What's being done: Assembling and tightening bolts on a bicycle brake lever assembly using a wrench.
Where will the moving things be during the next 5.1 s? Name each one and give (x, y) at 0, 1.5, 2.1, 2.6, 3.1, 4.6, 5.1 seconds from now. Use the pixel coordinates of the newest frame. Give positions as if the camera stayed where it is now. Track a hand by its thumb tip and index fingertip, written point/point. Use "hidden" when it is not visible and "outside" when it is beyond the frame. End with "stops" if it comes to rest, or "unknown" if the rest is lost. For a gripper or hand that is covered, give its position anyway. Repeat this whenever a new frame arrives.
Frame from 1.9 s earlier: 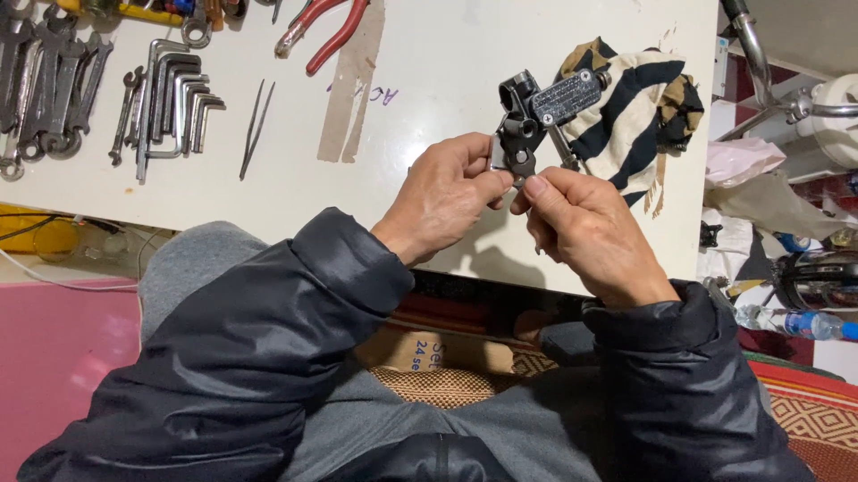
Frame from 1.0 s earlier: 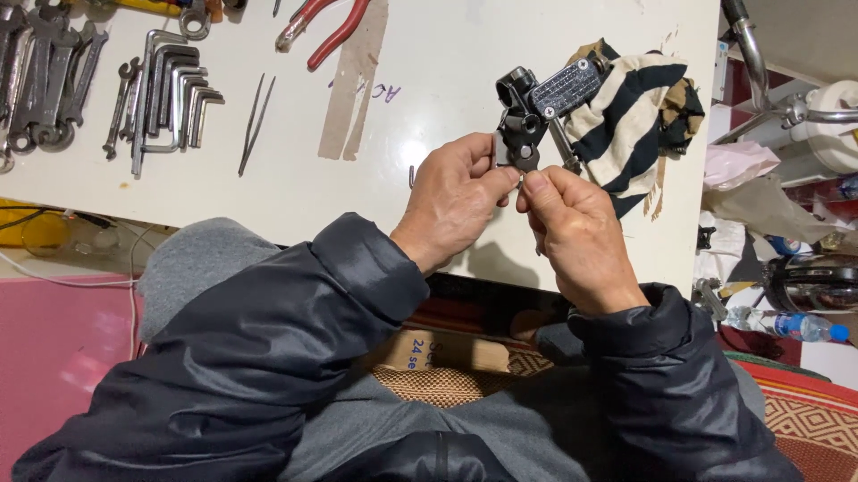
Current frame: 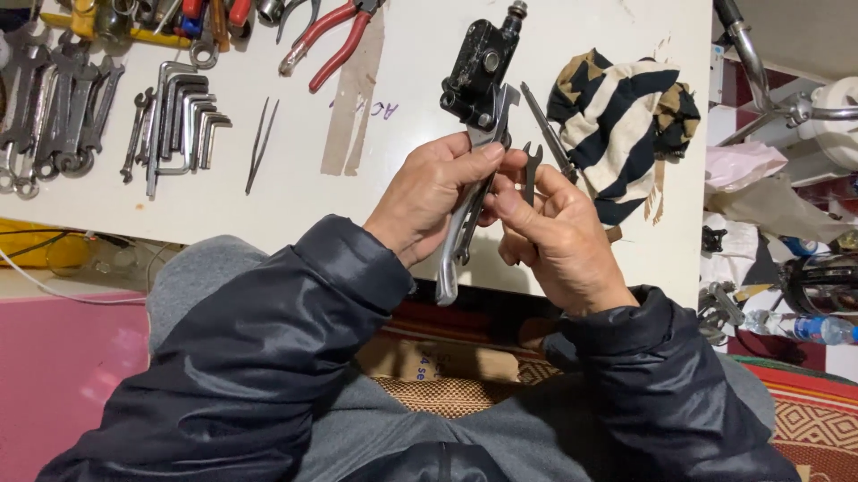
black brake master cylinder with silver lever: (483, 118) (458, 111) (470, 110) (467, 98) (460, 113) (469, 76) (453, 72)
black and cream striped cloth: (613, 134) (613, 134) (602, 121) (643, 104) (479, 99) (458, 105) (418, 109)
dark open-end wrench: (530, 185) (488, 193) (514, 217) stops
left hand: (506, 143)/(506, 156) (489, 153)/(465, 135) (491, 151)/(451, 111) (477, 125)/(487, 128) (455, 132)/(480, 123) (445, 97)/(457, 89) (423, 88)/(463, 95)
right hand: (495, 191)/(497, 182) (496, 199)/(502, 174) (587, 137)/(637, 103) (689, 89)/(695, 100) (485, 138)/(512, 134) (512, 106)/(500, 98) (469, 144)/(481, 83)

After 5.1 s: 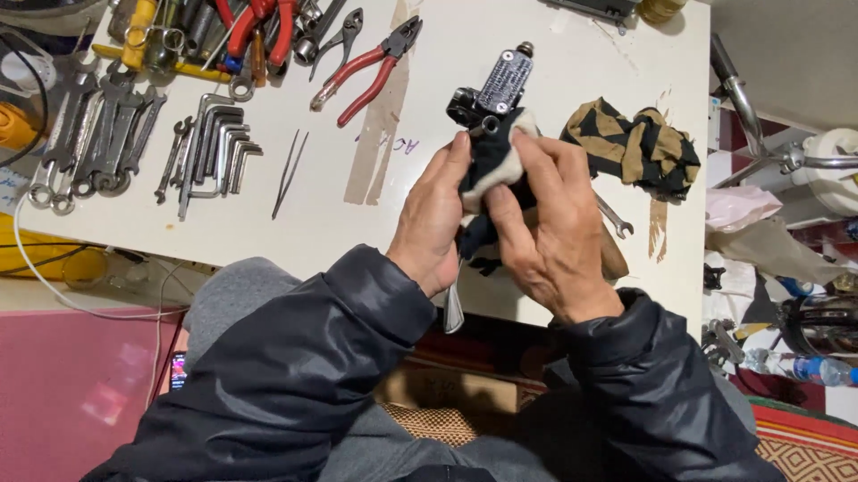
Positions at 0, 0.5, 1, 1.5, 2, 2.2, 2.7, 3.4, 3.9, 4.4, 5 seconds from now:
black brake master cylinder with silver lever: (485, 120) (492, 123) (492, 124) (495, 129) (494, 129) (497, 130) (495, 130) (502, 137) (507, 141) (494, 144) (505, 149)
black and cream striped cloth: (493, 171) (487, 197) (490, 199) (528, 202) (499, 194) (503, 187) (498, 196) (544, 202) (549, 202) (532, 204) (566, 204)
left hand: (459, 134)/(492, 140) (476, 138)/(485, 135) (475, 138)/(474, 135) (480, 142)/(486, 143) (482, 148)/(479, 145) (487, 150)/(484, 150) (482, 149)/(478, 151) (478, 143)/(511, 176) (503, 149)/(514, 206) (505, 156)/(496, 194) (500, 140)/(512, 183)
right hand: (500, 187)/(514, 133) (508, 170)/(504, 148) (499, 175)/(493, 160) (551, 154)/(556, 116) (515, 172)/(506, 156) (519, 172)/(513, 162) (501, 187)/(498, 173) (570, 144)/(570, 136) (565, 131)/(566, 133) (533, 158)/(537, 144) (595, 138)/(601, 131)

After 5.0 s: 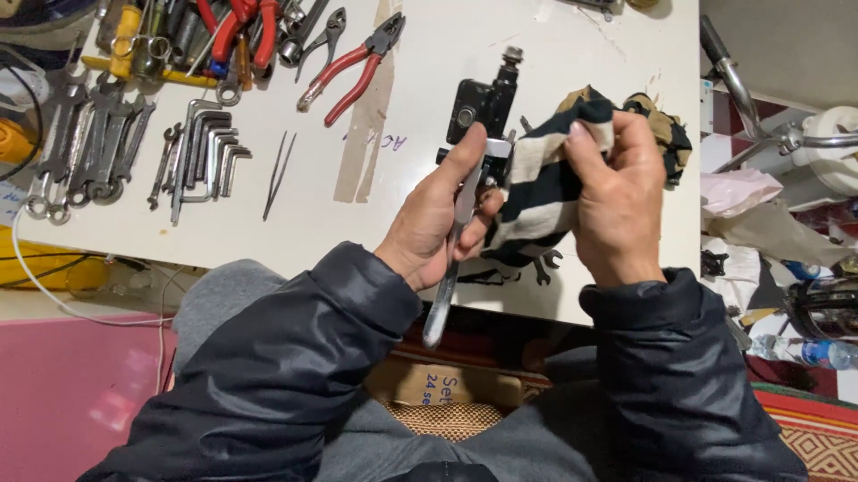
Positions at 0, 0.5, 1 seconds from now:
black and cream striped cloth: (540, 190) (509, 206) (510, 209)
right hand: (576, 125)/(582, 117) (516, 158)/(517, 136) (516, 156)/(520, 143)

